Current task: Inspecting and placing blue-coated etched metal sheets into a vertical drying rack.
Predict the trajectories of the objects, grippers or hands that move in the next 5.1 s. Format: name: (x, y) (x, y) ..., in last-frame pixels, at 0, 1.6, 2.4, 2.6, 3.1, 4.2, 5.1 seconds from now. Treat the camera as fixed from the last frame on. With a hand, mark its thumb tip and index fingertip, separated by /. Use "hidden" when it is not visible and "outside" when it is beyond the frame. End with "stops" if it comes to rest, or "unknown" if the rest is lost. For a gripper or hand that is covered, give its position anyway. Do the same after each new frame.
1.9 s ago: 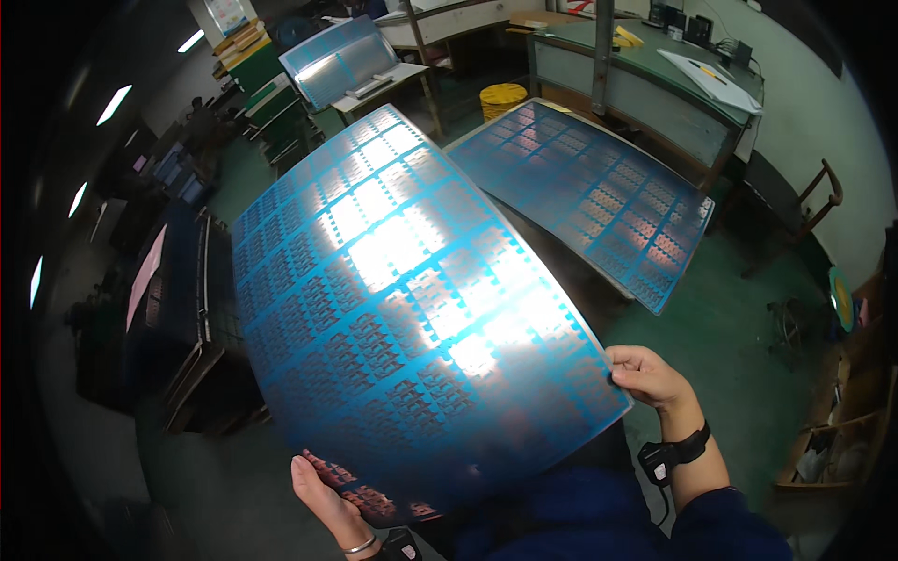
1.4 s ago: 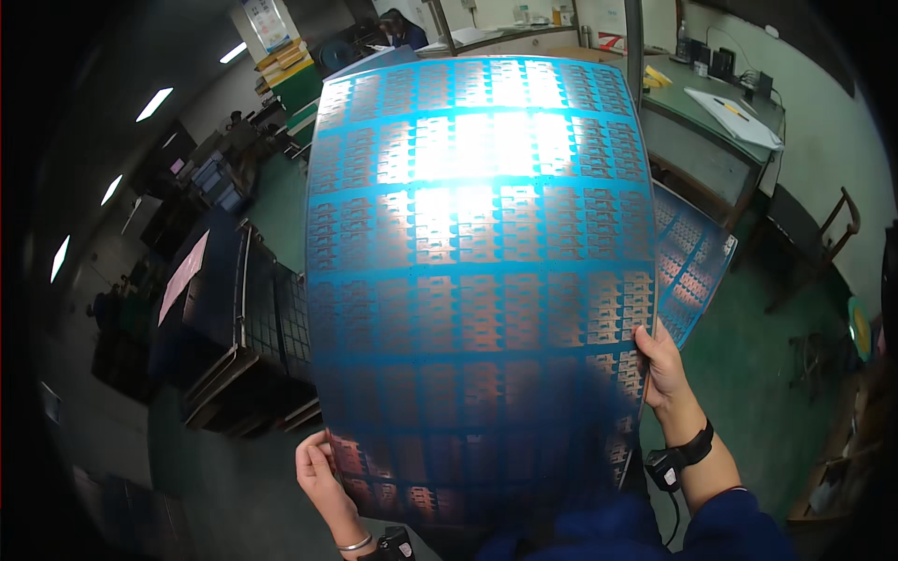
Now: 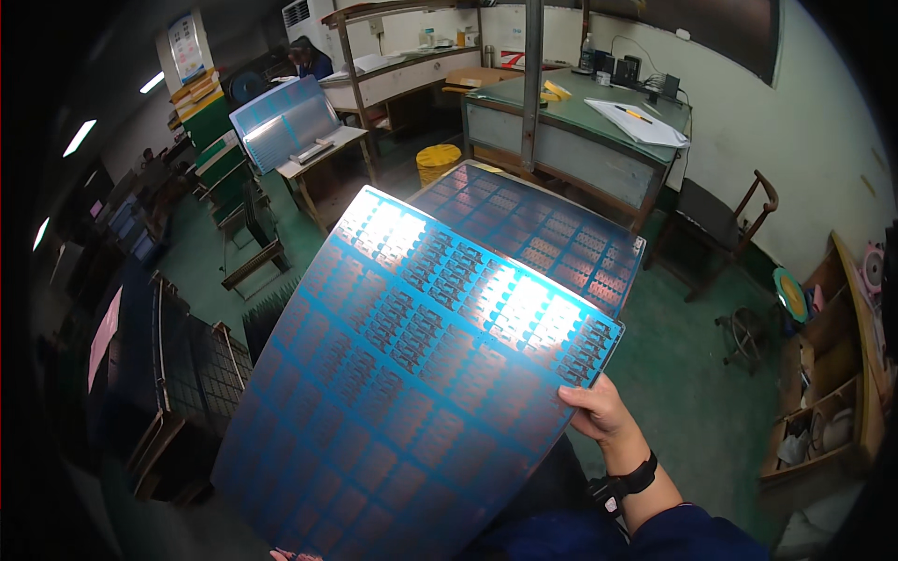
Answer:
blue-coated etched copper sheet: (414, 379) (450, 439) (358, 303) (339, 331) (343, 341) (359, 343) (336, 327)
left hand: (279, 552)/outside (285, 515)/(299, 496) (432, 475)/(433, 476) (420, 488)/(418, 483) (414, 502)/(404, 488) (430, 455)/(442, 453) (398, 419)/(373, 400)
right hand: (567, 387)/(552, 349) (676, 390)/(638, 384) (439, 354)/(447, 308) (400, 382)/(400, 349) (389, 385)/(382, 358) (408, 376)/(399, 354) (391, 379)/(377, 350)

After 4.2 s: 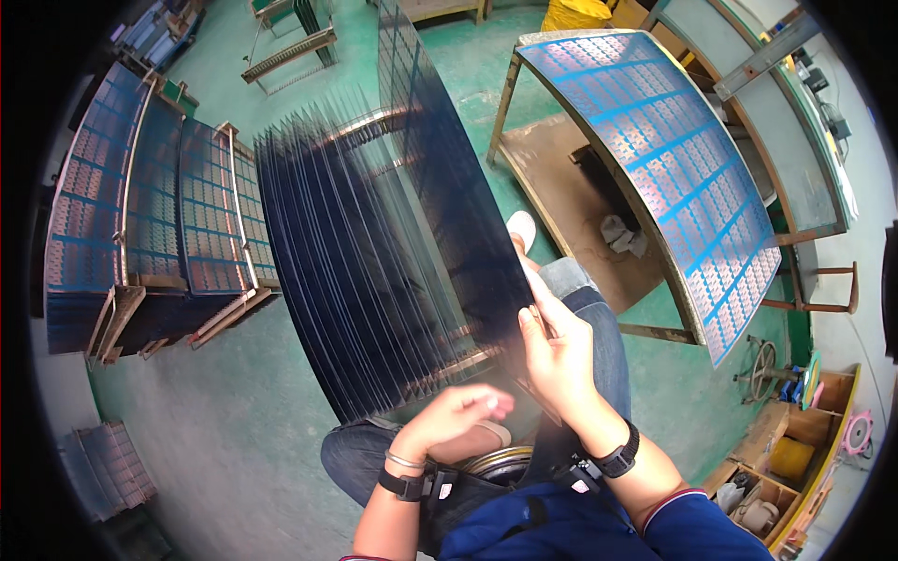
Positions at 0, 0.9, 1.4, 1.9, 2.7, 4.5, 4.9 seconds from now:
blue-coated etched copper sheet: (456, 224) (421, 183) hidden hidden hidden hidden hidden
blue-coated etched copper sheet: hidden hidden hidden (327, 272) (380, 338) (593, 468) (509, 411)
left hand: (488, 398)/(501, 395) (451, 323)/(426, 290) (453, 327)/(444, 327) (295, 457)/(295, 423) (262, 523)/(266, 477) (166, 426)/(171, 421) (204, 424)/(210, 410)
right hand: (526, 311)/(523, 269) (495, 305)/(488, 250) (469, 324)/(467, 280) (530, 365)/(527, 326) (607, 415)/(593, 373) (791, 352)/(789, 318) (820, 354)/(801, 346)

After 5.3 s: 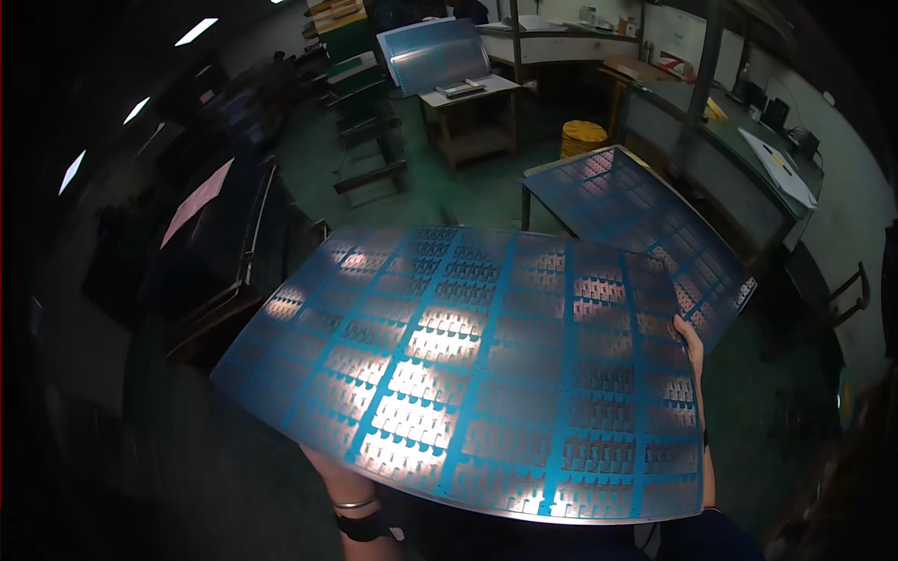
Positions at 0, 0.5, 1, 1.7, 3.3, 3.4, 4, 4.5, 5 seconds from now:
blue-coated etched copper sheet: (484, 365) (453, 303) (468, 330) (501, 302) (557, 197) (559, 197) (485, 238) (472, 279) (468, 275)
left hand: (305, 422)/(324, 389) (386, 432)/(382, 401) (296, 398)/(334, 372) (379, 421)/(363, 390) (389, 383)/(403, 390) (410, 376)/(425, 379) (451, 369)/(458, 371) (475, 369)/(474, 352) (477, 369)/(475, 350)
right hand: (677, 316)/(659, 318) (675, 332)/(644, 314) (641, 371)/(621, 328) (672, 336)/(665, 316) (523, 443)/(522, 428) (534, 427)/(534, 416) (537, 337)/(541, 313) (519, 349)/(517, 324) (513, 345)/(512, 318)

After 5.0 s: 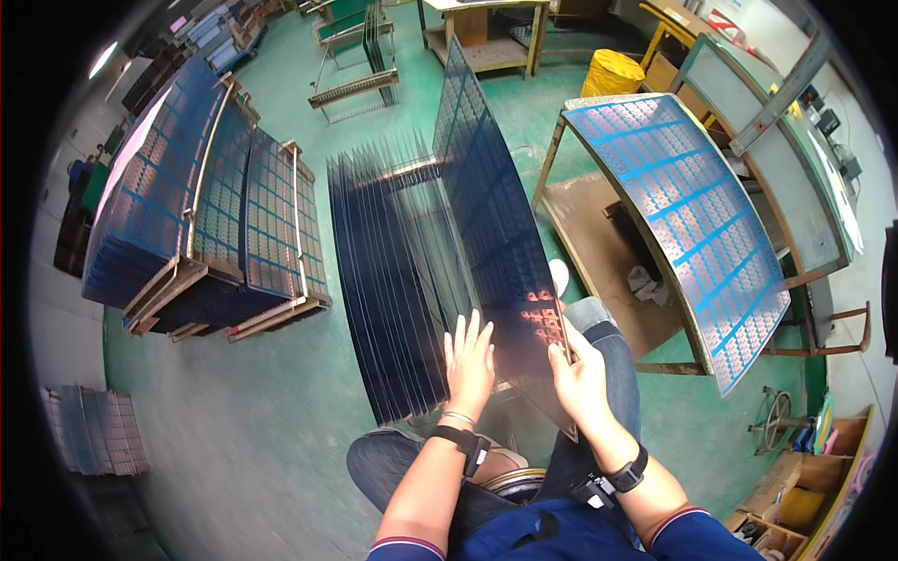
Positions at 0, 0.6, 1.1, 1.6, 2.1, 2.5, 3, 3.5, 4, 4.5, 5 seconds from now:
blue-coated etched copper sheet: (498, 238) (480, 229) hidden hidden hidden hidden hidden hidden hidden hidden hidden
blue-coated etched copper sheet: hidden hidden hidden (385, 341) (464, 330) (497, 313) (557, 350) (517, 353) (536, 491) (542, 429) (523, 386)
left hand: (490, 348)/(490, 324) (494, 351)/(481, 352) (477, 351)/(473, 354) (230, 519)/(245, 486) (281, 477)/(289, 455) (330, 474)/(337, 474) (299, 464)/(311, 454) (257, 496)/(262, 480) (255, 486)/(252, 475) (297, 492)/(314, 447) (361, 510)/(319, 440)
right hand: (553, 347)/(555, 309) (512, 316)/(510, 268) (528, 371)/(517, 342) (580, 374)/(560, 349) (629, 404)/(616, 354) (685, 399)/(666, 367) (750, 411)/(764, 347) (783, 359)/(759, 330) (777, 305)/(774, 288) (752, 386)/(745, 371) (762, 354)/(753, 338)

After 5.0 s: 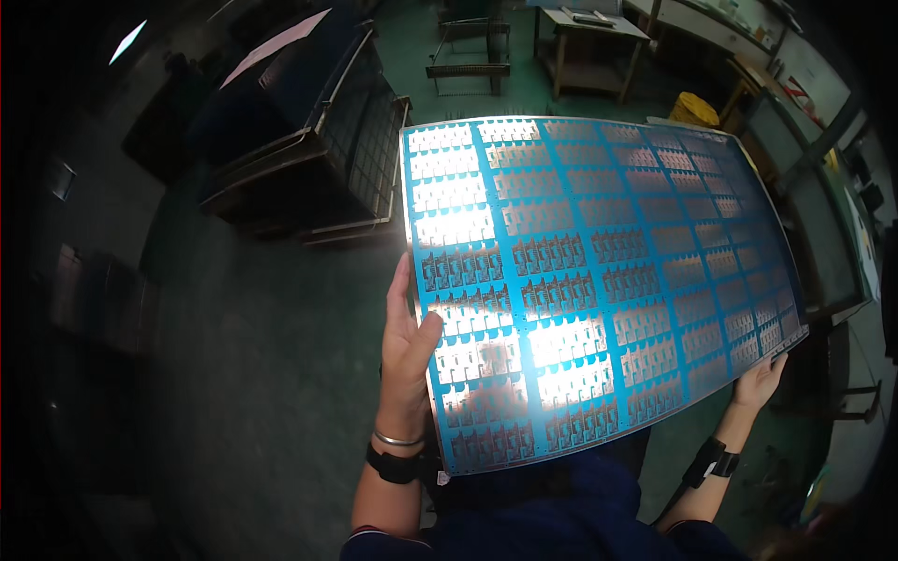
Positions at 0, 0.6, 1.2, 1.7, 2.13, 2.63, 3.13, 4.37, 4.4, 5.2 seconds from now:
blue-coated etched copper sheet: (589, 280) (596, 253) (614, 238) (634, 214) (634, 230) (689, 151) (627, 157) (559, 209) (559, 209) hidden
left hand: (442, 311)/(417, 261) (448, 342)/(410, 284) (374, 326)/(390, 319) (334, 331)/(351, 362) (343, 338)/(361, 358) (507, 284)/(523, 295) (527, 295)/(531, 288) (537, 299)/(530, 298) (536, 298)/(530, 299) (359, 305)/(390, 299)
right hand: (779, 350)/(773, 331) (766, 345)/(759, 338) (762, 355)/(757, 349) (741, 349)/(745, 320) (733, 336)/(729, 314) (663, 364)/(666, 341) (659, 294)/(669, 267) (573, 298)/(574, 266) (574, 302)/(576, 272) (667, 326)/(651, 305)

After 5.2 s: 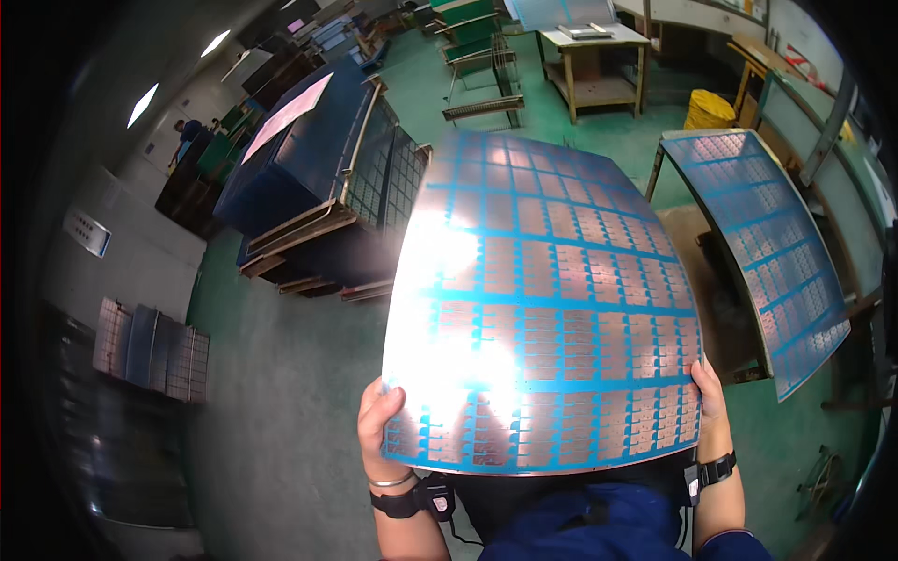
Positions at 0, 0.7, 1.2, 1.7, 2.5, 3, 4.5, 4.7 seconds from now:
blue-coated etched copper sheet: (540, 302) (567, 264) (636, 291) (636, 299) (607, 400) (608, 381) (619, 271) (630, 263)
left hand: (390, 386)/(419, 375) (451, 395)/(453, 379) (373, 408)/(389, 404) (366, 419)/(377, 431) (347, 384)/(359, 367) (412, 387)/(439, 362) (411, 411)/(396, 384) (401, 405)/(387, 378)
right hand: (696, 363)/(681, 340) (727, 359)/(715, 324) (804, 360)/(810, 330) (804, 358)/(800, 320) (819, 316)/(810, 299) (787, 365)/(775, 349) (768, 373)/(768, 345) (764, 380)/(766, 348)

